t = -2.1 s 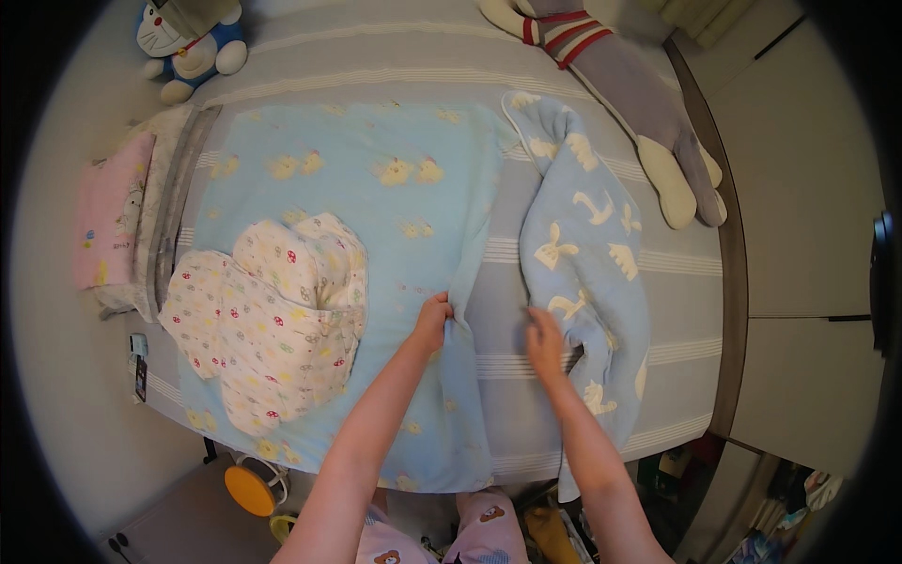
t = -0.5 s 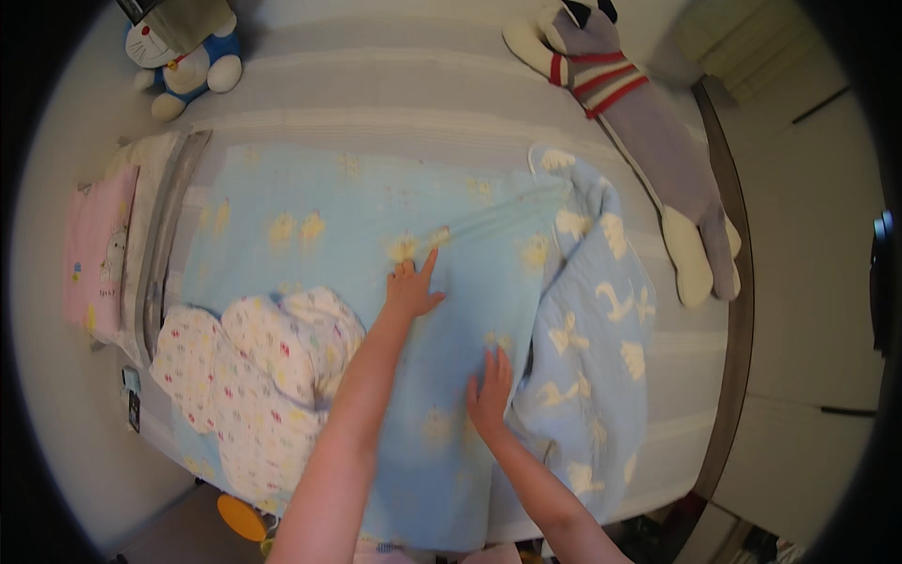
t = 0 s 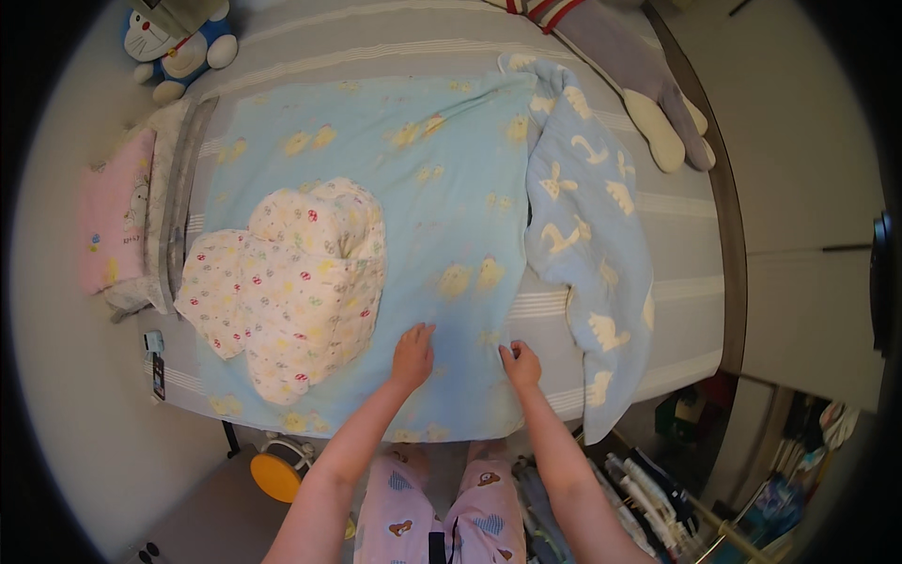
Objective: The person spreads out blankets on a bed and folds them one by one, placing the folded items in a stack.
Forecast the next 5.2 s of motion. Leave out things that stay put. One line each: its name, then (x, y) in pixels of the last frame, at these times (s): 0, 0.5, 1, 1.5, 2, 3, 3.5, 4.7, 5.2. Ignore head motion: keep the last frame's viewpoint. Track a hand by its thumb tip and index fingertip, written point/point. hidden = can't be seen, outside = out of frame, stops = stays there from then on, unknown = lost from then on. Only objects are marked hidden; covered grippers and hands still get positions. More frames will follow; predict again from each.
light blue duvet cover with yellow cartoon print: (397, 247) (401, 278) (402, 278) (327, 403) stops
white quilt with colorful mushroom print: (289, 285) (289, 285) (289, 285) (287, 287) (254, 298) (362, 277) (295, 215) (326, 257) (361, 219)
left hand: (427, 348)/(431, 327) (425, 444)/(438, 419) (405, 430)/(413, 421) (242, 347)/(231, 339) (201, 329)/(189, 314) (287, 347)/(292, 342) (176, 255)/(169, 244) (237, 277)/(236, 261) (217, 162)/(211, 166)
right hand: (509, 347)/(512, 348) (516, 399)/(513, 399) (537, 402)/(550, 390) (347, 318)/(383, 304) (370, 309)/(363, 282) (438, 272)/(463, 252) (464, 306)/(501, 295) (435, 208)/(445, 193) (511, 204)/(529, 196)

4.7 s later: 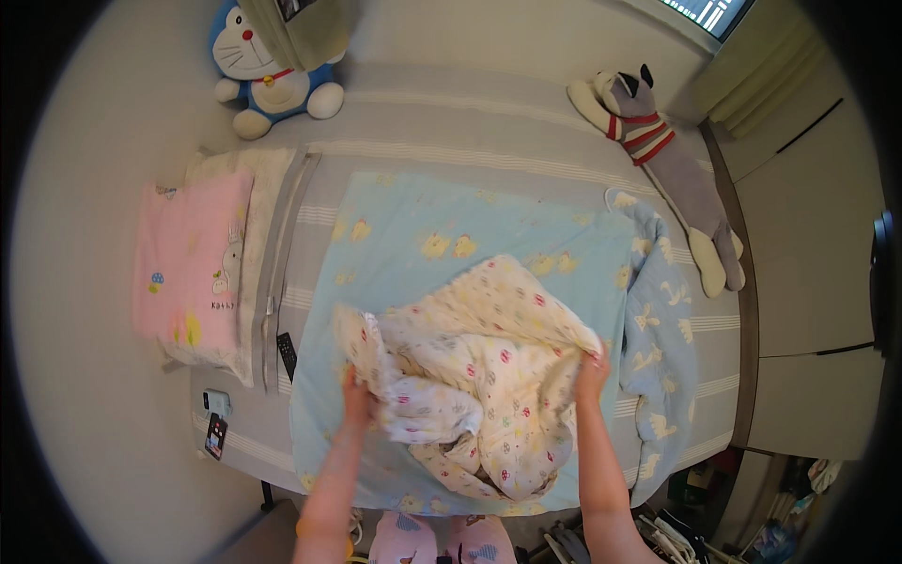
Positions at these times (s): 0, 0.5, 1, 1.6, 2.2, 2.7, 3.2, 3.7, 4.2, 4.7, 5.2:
light blue duvet cover with yellow cartoon print: (437, 268) (437, 268) (437, 268) (437, 268) (437, 268) (437, 268) (437, 268) (437, 268) (437, 268) (437, 268) (514, 512)
white quilt with colorful mushroom print: (482, 374) (482, 326) (474, 316) (471, 323) (462, 342) (427, 411) (399, 412) (416, 391) (402, 403) (375, 422) (385, 422)
left hand: (372, 377)/(365, 358) (338, 242)/(320, 239) (358, 301)/(342, 288) (343, 346)/(322, 333) (377, 421)/(391, 422) (302, 472)/(317, 454) (308, 474)/(302, 466) (312, 475)/(302, 470) (308, 473)/(303, 468) (308, 474)/(298, 461) (323, 474)/(319, 469)
right hand: (585, 348)/(591, 334) (616, 335)/(627, 328) (597, 304)/(605, 297) (575, 369)/(590, 353) (527, 450)/(523, 448) (504, 498)/(515, 485) (481, 493)/(480, 487) (448, 493)/(450, 489) (432, 493)/(429, 494) (313, 483)/(318, 476) (333, 467)/(334, 470)

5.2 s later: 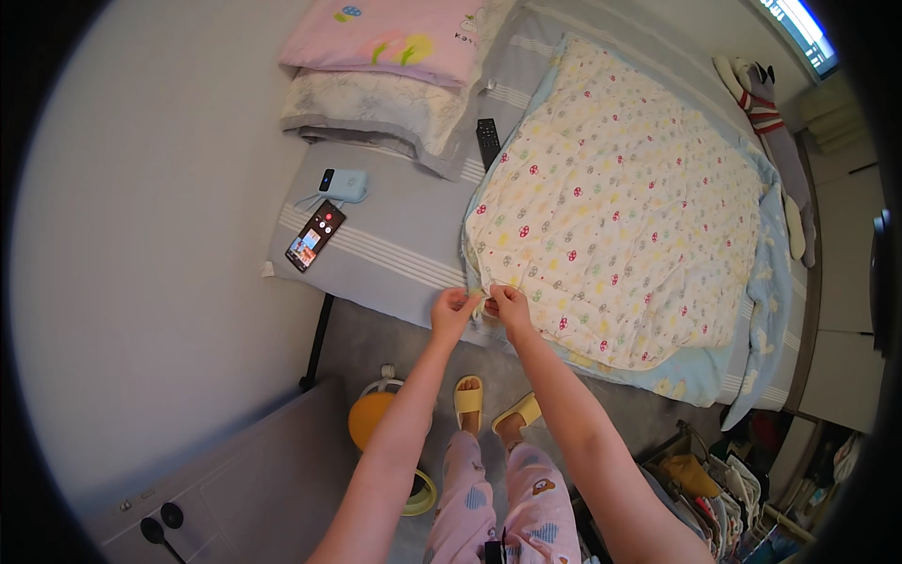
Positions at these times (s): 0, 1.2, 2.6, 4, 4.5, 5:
light blue duvet cover with yellow cartoon print: (674, 378) (680, 375) (694, 371) (505, 340) (589, 372) (628, 337)
white quilt with colorful mushroom print: (613, 214) (616, 212) (657, 235) (651, 240) (645, 227) (661, 208)
left hand: (471, 298)/(464, 292) (454, 296)/(450, 291) (614, 347)/(630, 329) (558, 361)/(550, 354) (487, 286)/(483, 292) (490, 248)/(473, 247)
right hand: (493, 286)/(489, 292) (497, 288)/(490, 296) (672, 340)/(658, 319) (666, 387)/(656, 387) (695, 385)/(692, 383) (720, 361)/(718, 363)

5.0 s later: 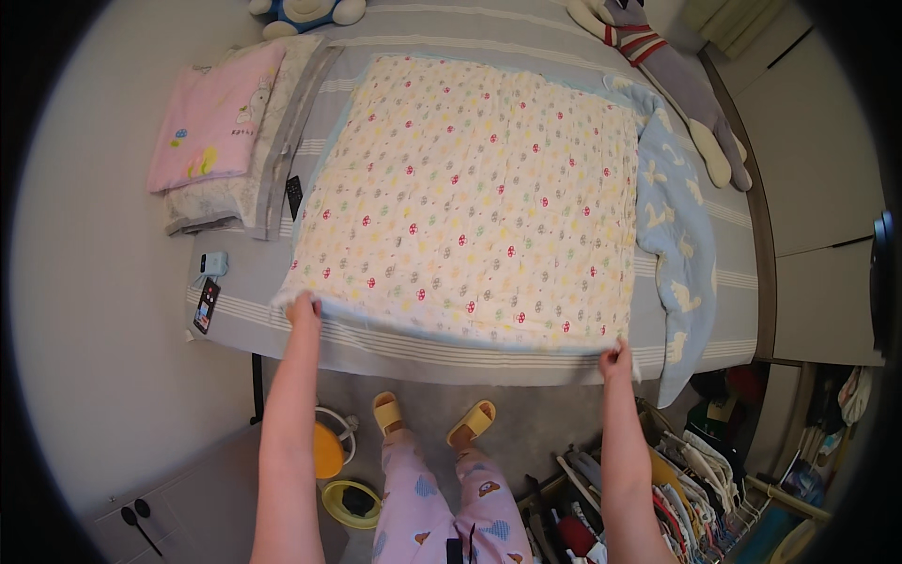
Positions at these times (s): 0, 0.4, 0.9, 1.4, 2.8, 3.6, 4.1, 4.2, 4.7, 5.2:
light blue duvet cover with yellow cartoon print: (458, 340) (454, 272) (442, 275) (443, 287) (465, 243) (461, 216) (462, 229) (459, 225) (455, 224) (469, 206)
white quilt with colorful mushroom print: (472, 197) (476, 153) (468, 150) (466, 155) (483, 145) (473, 151) (475, 156) (470, 158) (461, 185) (335, 157)
left hand: (308, 290)/(300, 291) (375, 287)/(380, 258) (316, 264)/(330, 251) (301, 281)/(313, 274) (361, 247)/(381, 223) (417, 234)/(435, 212) (353, 237)/(377, 220) (352, 229)/(375, 212) (354, 202)/(359, 187) (472, 198)/(477, 165)
right hand: (620, 336)/(617, 338) (558, 314)/(566, 292) (579, 309)/(572, 287) (572, 338)/(564, 319) (569, 276)/(566, 260) (543, 257)/(538, 225) (545, 269)/(546, 235) (547, 271)/(547, 239) (561, 224)/(563, 202) (514, 239)/(524, 206)

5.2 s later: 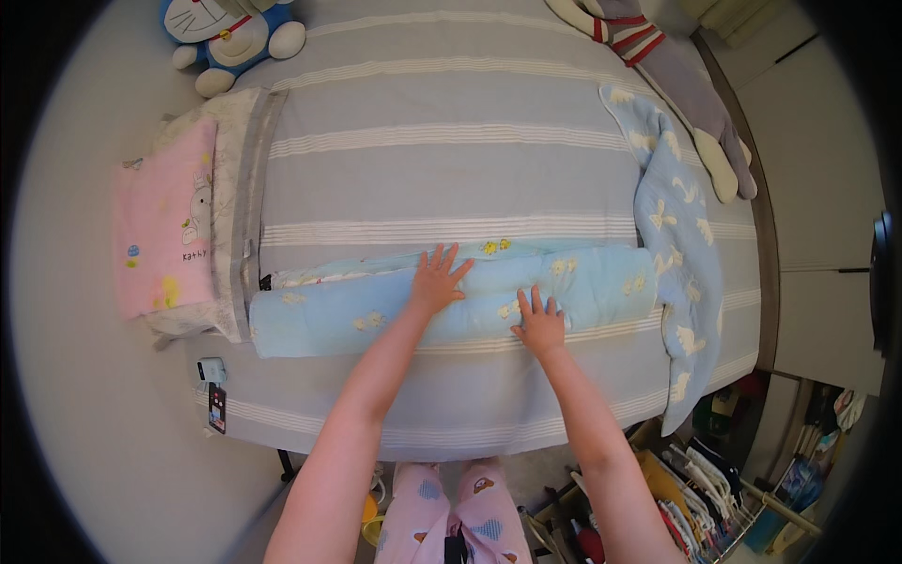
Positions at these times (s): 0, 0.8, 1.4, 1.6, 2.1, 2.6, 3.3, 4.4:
light blue duvet cover with yellow cartoon print: (462, 303) (509, 319) (433, 473) (386, 513) (330, 543) (308, 518) outside (423, 553)
white quilt with colorful mushroom print: (303, 278) (353, 342) (413, 143) (413, 390) (274, 466) (326, 442) (233, 535) (447, 491)
left hand: (464, 294)/(465, 255) (503, 373)/(516, 353) (399, 490)/(310, 363) (342, 533)/(264, 442) outside/(247, 536) outside (205, 514)/(188, 515) outside
right hand: (515, 330)/(522, 293) (544, 304)/(549, 298) (482, 538)/(464, 489) (491, 526)/(501, 423) (352, 523)/(393, 442) (412, 480)/(447, 412) outside/(430, 548) (501, 470)/(492, 450)

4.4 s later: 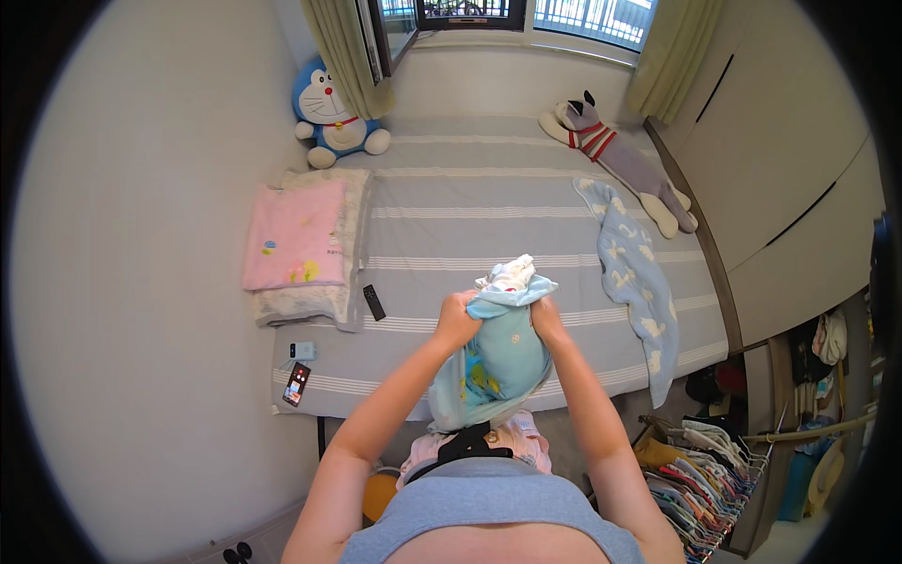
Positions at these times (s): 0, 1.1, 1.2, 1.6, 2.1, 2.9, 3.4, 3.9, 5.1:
light blue duvet cover with yellow cartoon print: (496, 350) (527, 326) (531, 329) (548, 332) (503, 324) (467, 337) (477, 347) (484, 348) (488, 340)
white quilt with colorful mushroom print: (510, 275) hidden hidden hidden (457, 282) hidden hidden hidden (492, 268)
left hand: (485, 304)/(489, 301) (493, 381)/(472, 343) (484, 388)/(463, 349) (472, 345)/(467, 331) (464, 317)/(473, 306) (442, 322)/(411, 300) (453, 315)/(455, 324) (455, 321)/(461, 324) (467, 303)/(464, 317)
right hand: (527, 292)/(523, 302) (575, 295)/(563, 285) (571, 297)/(565, 288) (592, 336)/(605, 320) (590, 362)/(598, 358) (473, 343)/(480, 318) (499, 367)/(498, 352) (505, 366)/(525, 351) (506, 321)/(524, 302)

